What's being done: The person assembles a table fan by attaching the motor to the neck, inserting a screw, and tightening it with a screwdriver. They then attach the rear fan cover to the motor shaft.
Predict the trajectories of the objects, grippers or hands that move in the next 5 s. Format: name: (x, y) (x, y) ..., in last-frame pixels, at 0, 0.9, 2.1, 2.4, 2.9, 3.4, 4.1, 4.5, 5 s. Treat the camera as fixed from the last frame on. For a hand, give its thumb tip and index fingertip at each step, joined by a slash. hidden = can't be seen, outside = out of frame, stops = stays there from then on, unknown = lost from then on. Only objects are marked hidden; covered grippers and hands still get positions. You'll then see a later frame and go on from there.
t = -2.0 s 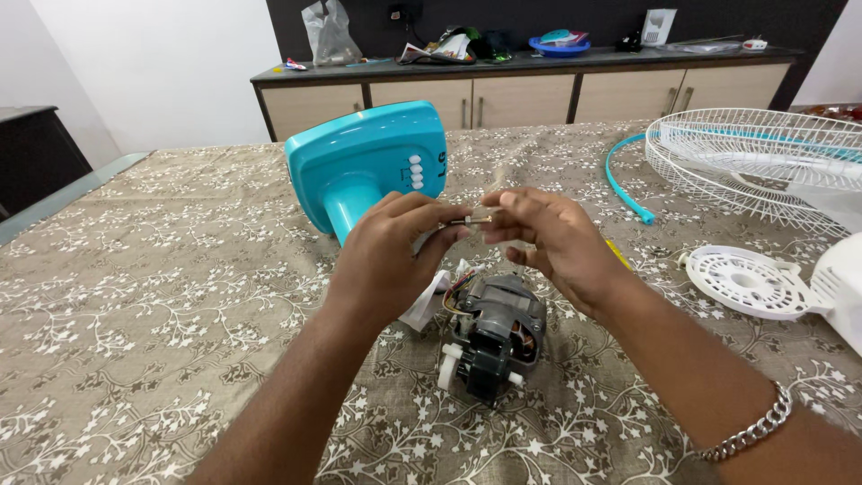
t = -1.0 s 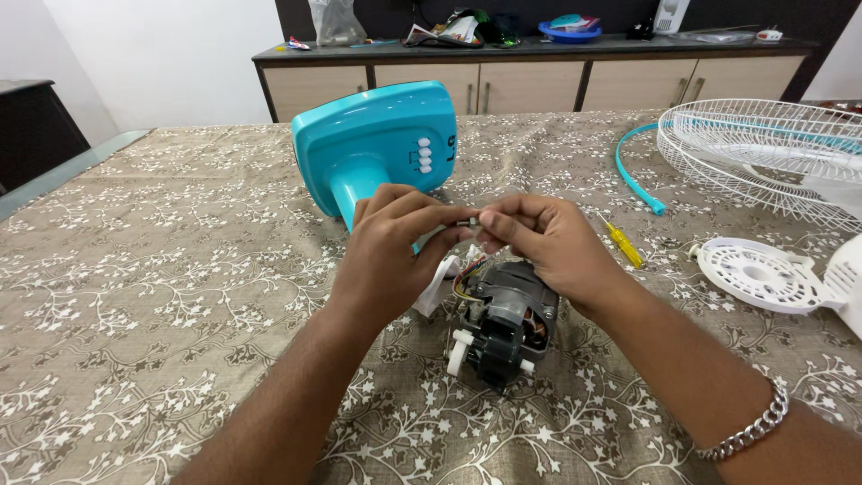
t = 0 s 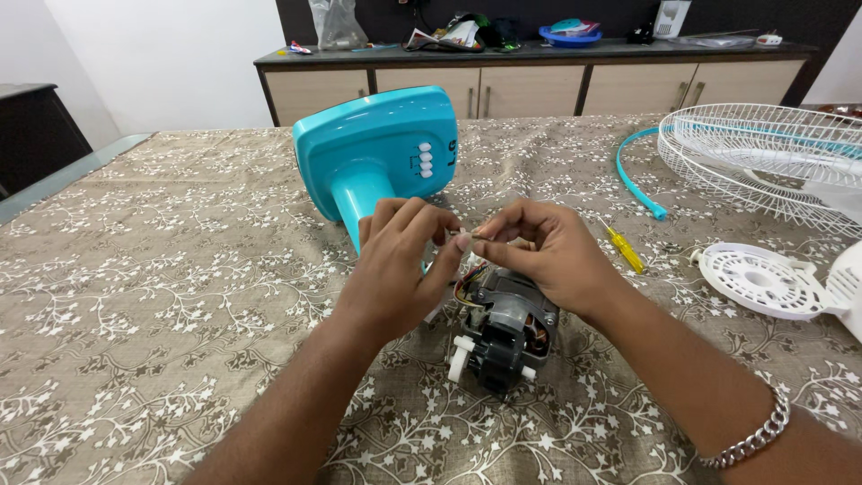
left hand: (462, 242)/(454, 233) (466, 251)/(450, 228) (459, 237)/(445, 238) (465, 235)/(451, 249) (458, 232)/(448, 241) (459, 231)/(447, 246) (461, 247)/(441, 237) (455, 229)/(451, 245) (452, 232)/(440, 250)

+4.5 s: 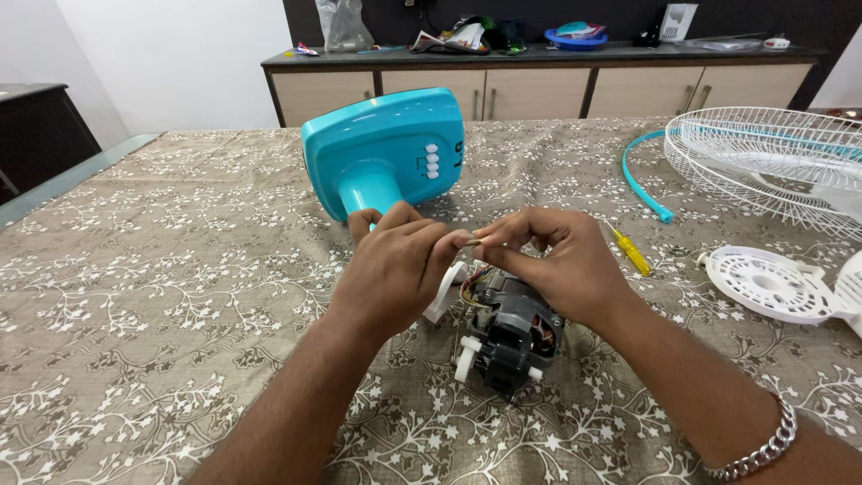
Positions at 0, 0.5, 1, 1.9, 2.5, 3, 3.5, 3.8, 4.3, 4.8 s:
teal fan base with neck: (373, 162) (373, 162) (373, 162) (373, 162) (373, 162) (378, 164) (376, 133) (361, 125) (369, 112) (373, 105)
grey and black fan motor: (513, 330) (513, 330) (513, 330) (513, 330) (513, 330) (513, 330) (499, 342) (495, 343) (507, 335) (511, 334)
long metal screw: (475, 241) (476, 239) (475, 233) (495, 214) (500, 204) (468, 243) (453, 257) (445, 261) (450, 240) (438, 237)
left hand: (460, 233)/(456, 249) (457, 236)/(445, 254) (337, 217)/(336, 221) (376, 228)/(351, 196) (388, 222)/(347, 212) (397, 227)/(419, 260) (407, 210)/(425, 229) (405, 205)/(419, 220) (421, 194)/(428, 211) (425, 195)/(418, 202)
right hand: (486, 257)/(489, 252) (488, 252)/(494, 246) (495, 248)/(498, 241) (504, 229)/(504, 213) (509, 224)/(502, 206) (476, 256)/(466, 248) (467, 278)/(470, 263) (458, 294)/(465, 281) (463, 247)/(461, 239) (445, 241)/(447, 245)

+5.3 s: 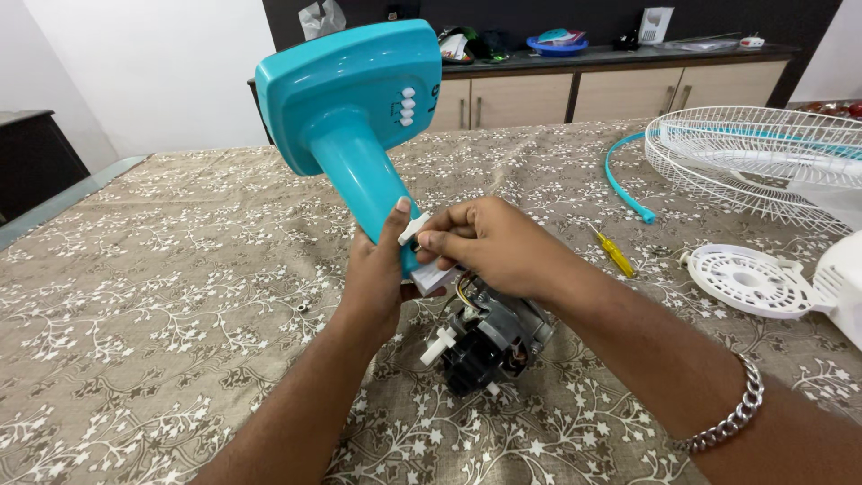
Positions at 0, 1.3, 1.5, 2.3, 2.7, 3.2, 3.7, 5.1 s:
teal fan base with neck: (343, 121) (354, 136) (354, 129) (408, 72) (370, 119) (376, 103) (398, 154) (405, 154)
grey and black fan motor: (489, 337) (501, 358) (519, 346) (484, 340) (495, 335) (507, 334) (498, 345) (493, 351)
left hand: (399, 199)/(404, 210) (380, 219)/(424, 229) (392, 225)/(410, 213) (466, 185)/(432, 161) (464, 181)/(440, 177) (476, 201)/(465, 200) (481, 217)/(447, 222) (309, 310)/(295, 309)
right hand: (424, 237)/(419, 243) (423, 280)/(438, 231) (426, 269)/(442, 236) (480, 221)/(473, 210) (492, 205)/(466, 219) (481, 210)/(461, 241) (478, 229)/(456, 258) (503, 217)/(467, 248)

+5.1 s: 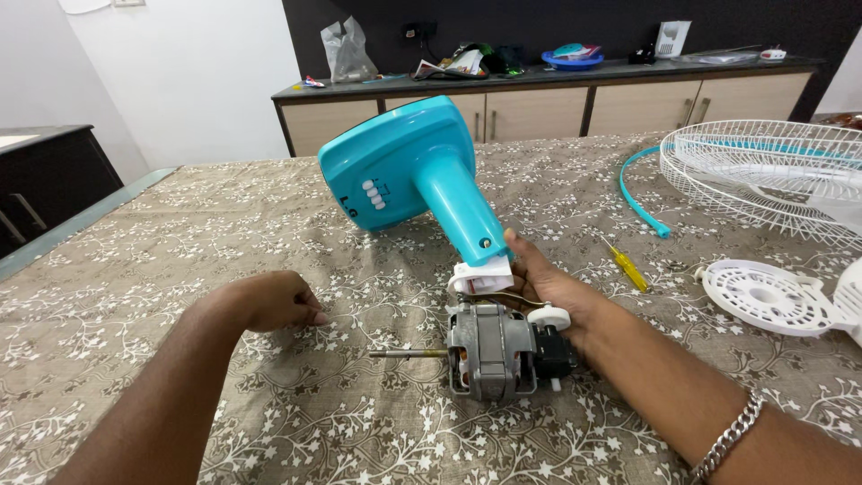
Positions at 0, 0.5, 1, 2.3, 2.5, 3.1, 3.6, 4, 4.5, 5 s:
teal fan base with neck: (420, 172) (420, 173) (388, 168) (380, 189) (380, 188) (381, 189) (378, 188) (379, 188) stops
small metal nut: (323, 318) (374, 293) (483, 225) (488, 259) (489, 261) (488, 258) stops
left hand: (327, 321)/(313, 319) (371, 302)/(373, 303) (481, 229)/(480, 219) (482, 273)/(482, 256) (483, 274)/(484, 260) (481, 267)/(480, 219) (479, 265)/(476, 205) (480, 264)/(482, 208) (479, 248)/(472, 200) (470, 247)/(454, 190)
right hand: (515, 233)/(480, 262) (503, 237)/(479, 263) (504, 233)/(468, 276) (508, 247)/(471, 278) stops

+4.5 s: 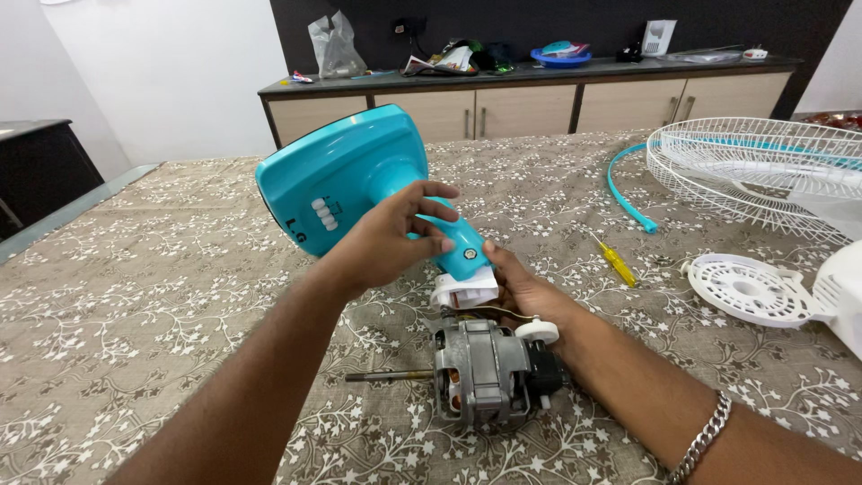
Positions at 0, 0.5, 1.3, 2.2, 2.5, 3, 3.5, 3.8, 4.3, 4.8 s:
teal fan base with neck: (368, 179) (366, 175) (367, 181) (364, 179) (375, 173) (360, 142) (381, 94) (388, 130) (326, 205) (292, 208)
grey and black fan motor: (488, 372) (488, 372) (488, 372) (488, 372) (488, 372) (481, 372) (590, 264) (562, 312) (544, 310) (527, 318)
left hand: (466, 242)/(459, 194) (456, 241)/(442, 184) (478, 267)/(454, 198) (478, 255)/(445, 189) (424, 199)/(378, 204) (450, 176)/(446, 204) (473, 111)/(490, 142) (460, 180)/(476, 198) (393, 245)/(424, 234) (384, 256)/(410, 236)
right hand: (492, 244)/(464, 268) (492, 244)/(464, 272) (494, 246)/(465, 273) (489, 247)/(461, 275) (488, 249)/(462, 271) (481, 224)/(466, 252) (513, 191)/(533, 167) (478, 267)/(513, 228) (503, 223)/(529, 223) (524, 258)/(532, 293)

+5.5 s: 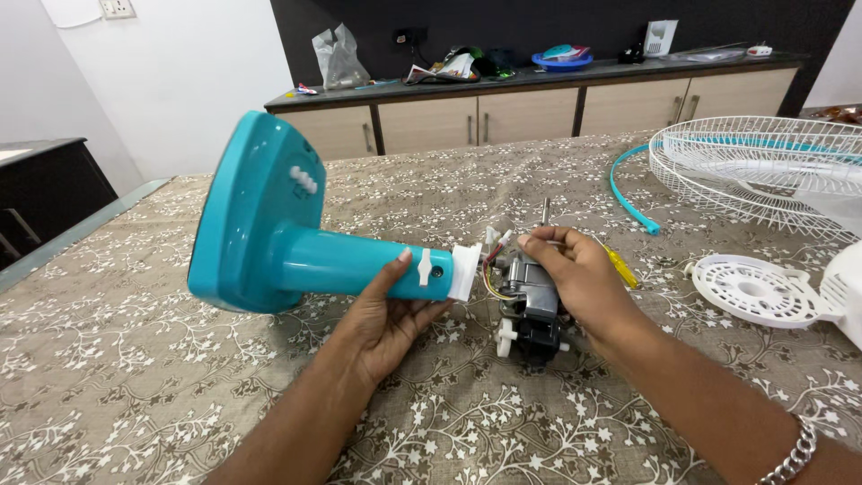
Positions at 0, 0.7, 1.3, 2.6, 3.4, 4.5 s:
teal fan base with neck: (285, 242) (266, 253) (267, 236) stops
yellow screwdriver: (621, 267) (615, 260) (612, 257) (456, 226) (448, 234) (441, 237)
left hand: (406, 256)/(419, 264) (404, 263)/(412, 270) (406, 265)/(407, 266) stops
right hand: (528, 242)/(529, 243) (577, 232)/(590, 232) (612, 267)/(622, 254) (454, 221)/(460, 206) (447, 209)/(430, 183) (440, 216)/(421, 187)

